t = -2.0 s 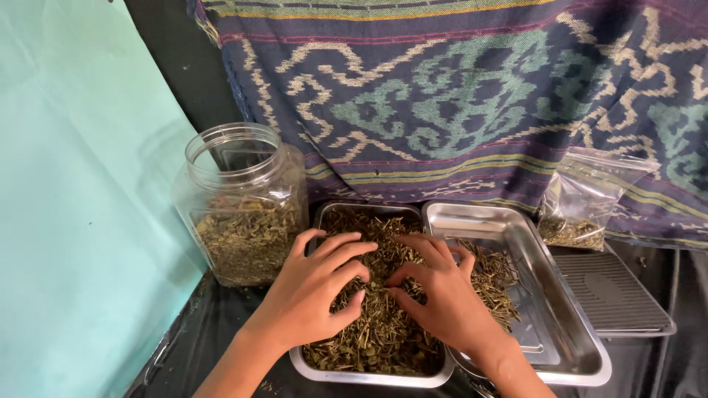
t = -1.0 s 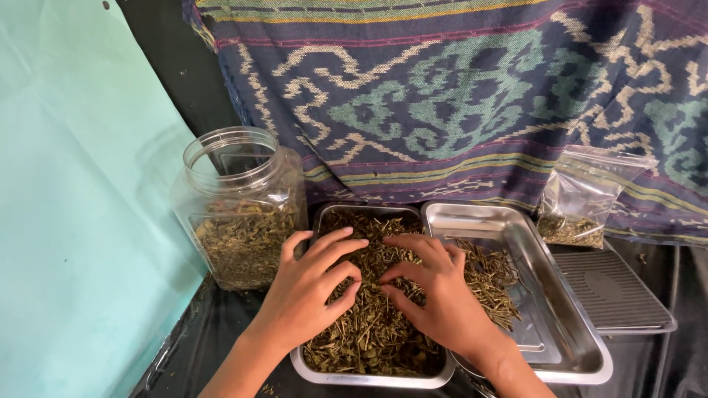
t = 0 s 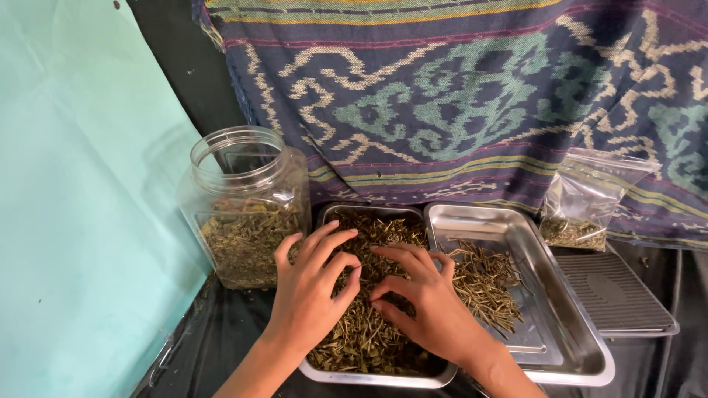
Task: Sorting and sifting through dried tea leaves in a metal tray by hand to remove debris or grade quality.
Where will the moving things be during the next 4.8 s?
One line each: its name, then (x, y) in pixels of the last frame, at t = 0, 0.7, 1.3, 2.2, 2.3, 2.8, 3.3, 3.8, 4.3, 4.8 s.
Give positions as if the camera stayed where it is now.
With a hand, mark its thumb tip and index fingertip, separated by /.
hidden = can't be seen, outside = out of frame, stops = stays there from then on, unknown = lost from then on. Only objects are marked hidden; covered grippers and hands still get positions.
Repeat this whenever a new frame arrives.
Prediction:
small dried tea leaf: hidden hidden hidden (386, 277) (386, 276) (383, 278) (381, 273) (238, 126) hidden hidden
left hand: (359, 270)/(355, 269) (359, 273)/(358, 272) (361, 275)/(360, 273) (383, 285)/(381, 283) (385, 285)/(381, 282) (379, 276)/(386, 275) (381, 277)/(375, 272) (231, 130)/(235, 136) (304, 206)/(299, 205) (375, 334)/(350, 287)
right hand: (375, 306)/(375, 303) (434, 266)/(439, 259) (423, 337)/(427, 327) (393, 282)/(390, 273) (392, 281)/(387, 273) (390, 279)/(386, 278) (394, 278)/(383, 277) (402, 277)/(391, 271) stops

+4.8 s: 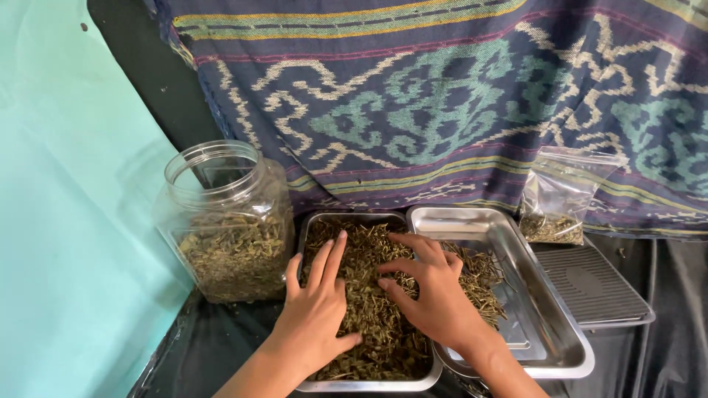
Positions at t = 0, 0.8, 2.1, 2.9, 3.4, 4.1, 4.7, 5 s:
thin dried tea stem: hidden hidden hidden hidden (365, 292) (393, 269) (433, 250) hidden
left hand: (361, 340)/(334, 295) (353, 279)/(357, 260) (335, 273)/(343, 264) (352, 294)/(346, 286) (359, 293)/(357, 290) (355, 289)/(357, 286) (360, 312)/(337, 310) (352, 309)/(344, 312)
right hand: (383, 283)/(376, 276) (382, 327)/(385, 290) (356, 327)/(352, 289) (363, 309)/(364, 299) (364, 303)/(367, 295) (397, 275)/(392, 270) (430, 252)/(443, 265) (399, 268)/(406, 271)

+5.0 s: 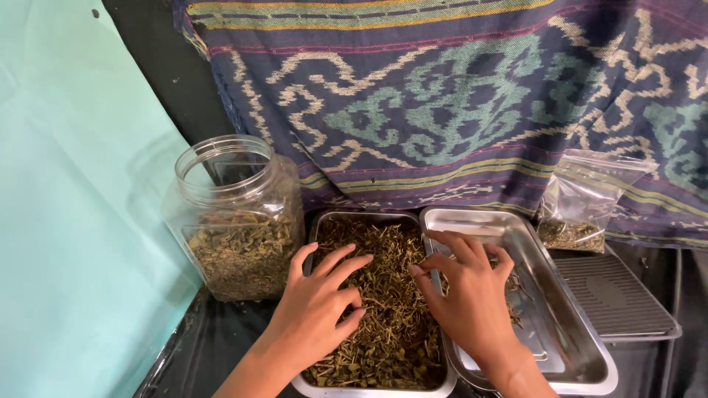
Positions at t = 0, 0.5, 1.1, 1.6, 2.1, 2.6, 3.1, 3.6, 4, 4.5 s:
thin dried tea stem: hidden hidden hidden (377, 296) (378, 293) (378, 295) (380, 292) (449, 259) hidden hidden
left hand: (363, 312)/(354, 314) (373, 299)/(369, 295) (363, 291)/(361, 293) (369, 297)/(365, 289) (374, 300)/(372, 297) (375, 302)/(368, 302) (379, 298)/(373, 299) (362, 288)/(360, 292) (364, 290)/(372, 269) (373, 289)/(373, 283)
right hand: (413, 271)/(420, 275) (387, 297)/(384, 290) (400, 295)/(399, 283) (388, 305)/(386, 300) (384, 302)/(382, 297) (380, 303)/(383, 299) (384, 297)/(384, 294) (448, 262)/(462, 264) (410, 284)/(407, 281) (400, 288)/(393, 283)

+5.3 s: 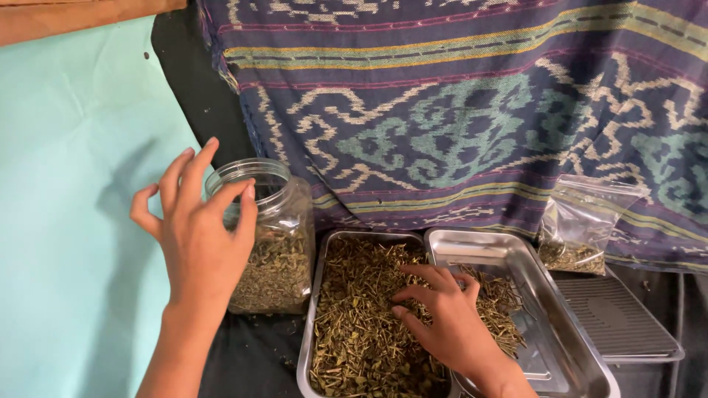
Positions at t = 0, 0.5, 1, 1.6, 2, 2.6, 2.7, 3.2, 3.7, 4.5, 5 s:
thin dried tea stem: hidden hidden hidden hidden hidden (396, 312) (395, 313) (387, 306) (417, 283) hidden hidden
left hand: (245, 188)/(251, 195) (381, 347)/(334, 313) (371, 322)/(357, 304) (369, 301)/(367, 295) (370, 302)/(368, 297) (385, 319)/(394, 304) (383, 316)/(392, 308) (378, 312)/(379, 308) (375, 306)/(378, 288) (366, 302)/(369, 295) (340, 298)/(362, 269)
right hand: (395, 312)/(392, 306) (410, 349)/(413, 295) (401, 309)/(403, 295) (405, 297)/(404, 295) (401, 320)/(404, 316) (392, 317)/(398, 319) (392, 321)/(395, 322) (391, 328)/(390, 310) (419, 290)/(418, 288) (461, 259)/(465, 272) (368, 303)/(383, 265)

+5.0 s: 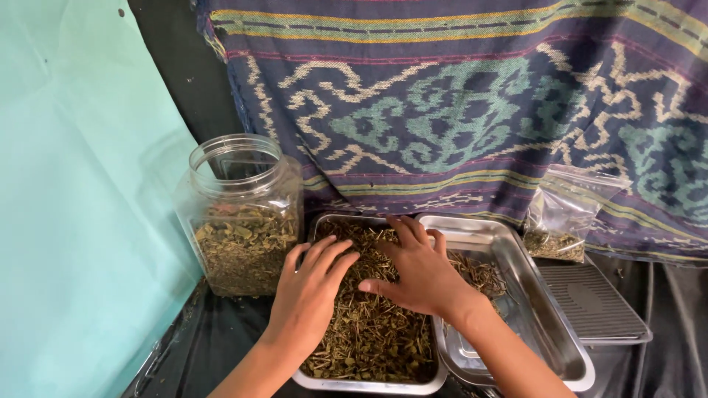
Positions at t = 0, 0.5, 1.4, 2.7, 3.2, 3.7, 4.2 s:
pale dried tea stem: hidden hidden hidden (384, 284) (377, 286) (417, 257) hidden
left hand: (330, 281)/(353, 253) (327, 257)/(345, 242) (337, 264)/(348, 245) (379, 301)/(378, 281) (368, 293)/(373, 284) (358, 287)/(360, 285) (357, 285)/(358, 286)
right hand: (359, 287)/(374, 249) (314, 373)/(317, 297) (384, 264)/(374, 250) (385, 286)/(382, 284) (386, 291)/(381, 274) (419, 266)/(422, 261) (425, 267)/(432, 267)

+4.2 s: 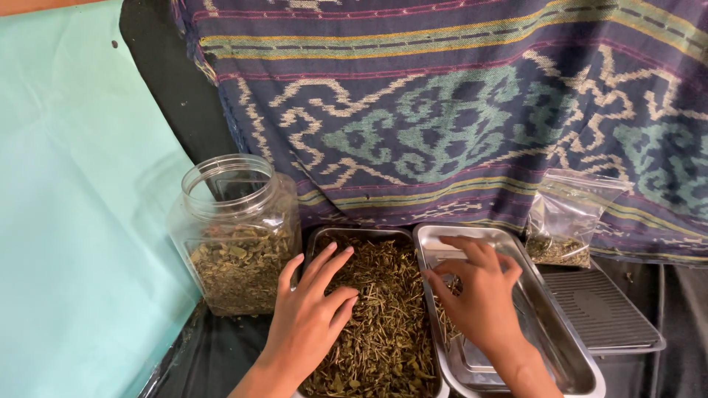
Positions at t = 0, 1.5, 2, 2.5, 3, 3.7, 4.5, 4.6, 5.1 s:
yellowish dried tea leaf: hidden (377, 304) (232, 157) hidden hidden hidden hidden hidden hidden
left hand: (354, 300)/(355, 301) (370, 312)/(370, 310) (219, 166)/(222, 170) (344, 272)/(339, 270) (299, 331)/(311, 308) (301, 331)/(318, 301) (352, 284)/(360, 274) (347, 286)/(354, 278) (353, 325)/(340, 320)
right hand: (423, 279)/(430, 278) (384, 308)/(384, 307) (387, 307)/(384, 304) (393, 293)/(399, 296) (387, 298)/(393, 300) (384, 303)/(389, 305) (388, 297)/(386, 292) (385, 300)/(382, 288) (381, 303)/(374, 286)

